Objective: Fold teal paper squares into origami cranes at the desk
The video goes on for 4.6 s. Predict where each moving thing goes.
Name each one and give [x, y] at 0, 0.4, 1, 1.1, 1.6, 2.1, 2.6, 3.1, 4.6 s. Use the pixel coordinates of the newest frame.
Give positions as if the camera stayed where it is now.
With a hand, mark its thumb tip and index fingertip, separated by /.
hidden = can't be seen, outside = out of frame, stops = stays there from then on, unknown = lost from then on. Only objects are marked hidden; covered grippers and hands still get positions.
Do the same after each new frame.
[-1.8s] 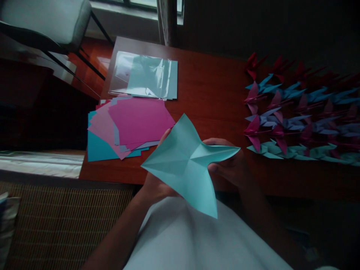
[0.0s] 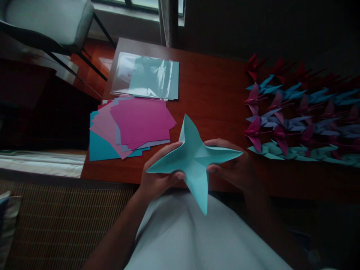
light teal origami paper: [193, 158] [195, 159] [196, 156] [196, 155] [197, 154] [197, 152] [198, 152] [196, 152] [195, 154]
left hand: [186, 175]/[179, 144] [189, 176]/[180, 145] [190, 170]/[191, 144] [189, 169]/[190, 144] [185, 165]/[190, 144] [188, 163]/[192, 141] [192, 165]/[194, 146] [187, 161]/[192, 146] [187, 165]/[195, 159]
right hand: [204, 168]/[204, 146] [206, 176]/[204, 144] [202, 164]/[197, 146] [203, 162]/[197, 147] [203, 159]/[201, 146] [201, 157]/[199, 145] [201, 158]/[199, 146] [200, 157]/[197, 148] [200, 160]/[195, 150]

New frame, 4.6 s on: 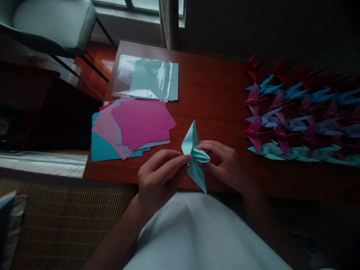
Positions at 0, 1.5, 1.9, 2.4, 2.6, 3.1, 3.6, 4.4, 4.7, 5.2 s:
light teal origami paper: [195, 154] [196, 158] [197, 167] [199, 163] [199, 160] [195, 154] [196, 151] [197, 150] [198, 149] [200, 152]
left hand: [186, 166]/[193, 159] [187, 163]/[190, 156] [190, 167]/[185, 158] [191, 165]/[190, 161] [196, 180]/[192, 157] [191, 160]/[185, 148] [194, 160]/[193, 152] [196, 160]/[194, 161] [192, 160]/[193, 156] [193, 163]/[194, 164]
right hand: [199, 160]/[195, 150] [200, 162]/[200, 151] [199, 164]/[199, 151] [200, 161]/[199, 159] [201, 157]/[200, 156] [204, 157]/[198, 155] [201, 154]/[199, 150] [201, 158]/[200, 154] [216, 148]/[211, 143] [211, 154]/[210, 149]

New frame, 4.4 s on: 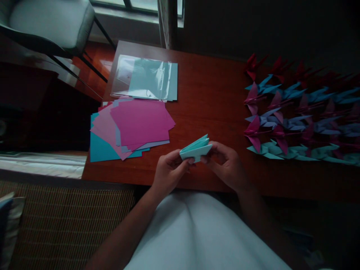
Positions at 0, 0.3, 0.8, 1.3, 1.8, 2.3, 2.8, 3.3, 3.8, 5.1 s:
light teal origami paper: [196, 150] [197, 149] [200, 152] [201, 160] [201, 157] [199, 154] [198, 152] [199, 151] [201, 152] [206, 161]
left hand: [196, 160]/[194, 161] [192, 160]/[193, 156] [193, 163]/[194, 164] [198, 170]/[198, 170] [192, 166]/[190, 169] [187, 161]/[190, 158] [187, 159]/[190, 150] [187, 158]/[190, 147] [188, 159]/[193, 149] [194, 171]/[196, 176]
right hand: [200, 158]/[200, 154] [216, 147]/[210, 143] [211, 153]/[210, 149] [216, 158]/[213, 155] [218, 162]/[214, 158] [219, 147]/[220, 151] [213, 148]/[214, 150] [212, 151]/[214, 149] [215, 150]/[216, 151] [224, 157]/[220, 155]

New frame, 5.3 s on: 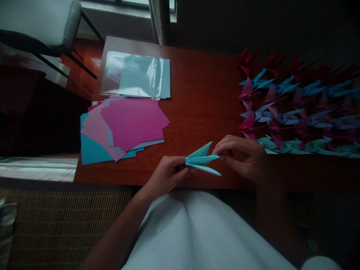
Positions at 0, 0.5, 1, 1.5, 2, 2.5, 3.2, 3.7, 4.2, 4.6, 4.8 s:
light teal origami paper: [201, 159] [200, 161] [199, 159] [200, 159] [199, 164] [199, 166] [197, 158] [194, 155] stops
left hand: [190, 170]/[193, 175] [189, 170]/[191, 177] [189, 169]/[193, 175] [199, 173]/[200, 175] [199, 178]/[198, 181] [200, 179]/[197, 184] [195, 171]/[199, 173] [196, 167]/[198, 168] [197, 165]/[199, 162] [192, 162]/[194, 160] [190, 160]/[191, 158]
right hand: [218, 156]/[214, 155] [216, 158]/[212, 157] [215, 155]/[212, 154] [216, 149]/[215, 151] [214, 154]/[211, 151] [215, 151]/[213, 154] [210, 149]/[209, 152] [215, 156]/[210, 129] [195, 158]/[196, 154] stops

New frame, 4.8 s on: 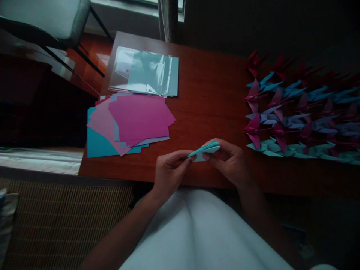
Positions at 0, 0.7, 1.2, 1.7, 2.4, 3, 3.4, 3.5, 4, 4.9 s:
light teal origami paper: [202, 152] [197, 147] [198, 154] [203, 159] [204, 155] [206, 155] [201, 153] [196, 149] [196, 143] [198, 143]
left hand: [196, 158]/[197, 156] [198, 156]/[195, 158] [201, 158]/[198, 160] [205, 162]/[201, 164] [206, 161]/[206, 166] [212, 168]/[210, 168] [200, 158]/[203, 161] [195, 155]/[199, 156] [195, 152]/[200, 150] [198, 162]/[205, 154]
right hand: [203, 156]/[203, 154] [195, 157]/[199, 160] [198, 152]/[199, 156] [204, 145]/[204, 148] [208, 140]/[207, 143] [205, 142]/[204, 152] [206, 142]/[200, 149] [206, 144]/[201, 146] [203, 149]/[208, 150] [192, 155]/[199, 147]

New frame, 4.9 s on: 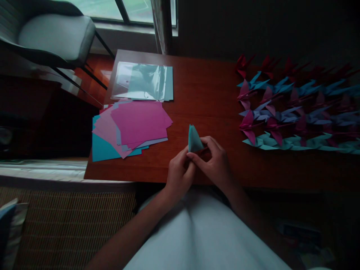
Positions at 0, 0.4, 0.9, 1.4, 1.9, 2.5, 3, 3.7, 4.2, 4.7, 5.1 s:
light teal origami paper: [194, 141] [193, 140] [196, 143] [200, 145] [195, 147] [202, 155] [201, 157] [202, 163] [200, 161] [196, 152] [199, 149]
left hand: [196, 159]/[202, 152] [198, 157]/[201, 147] [197, 157]/[198, 152] [200, 159]/[195, 155] [196, 155]/[190, 148] [197, 163]/[198, 159] [197, 165]/[206, 164] [201, 170]/[208, 169] [204, 166]/[208, 168] [202, 159]/[203, 163] [203, 162]/[203, 166]
right hand: [188, 153]/[195, 145] [192, 152]/[193, 145] [197, 149]/[195, 150] [198, 153]/[196, 152] [196, 155]/[195, 154] [203, 157]/[204, 155] [205, 158]/[204, 153] [209, 159]/[208, 157] [207, 148]/[207, 151] [198, 149]/[199, 153] [202, 144]/[204, 152]

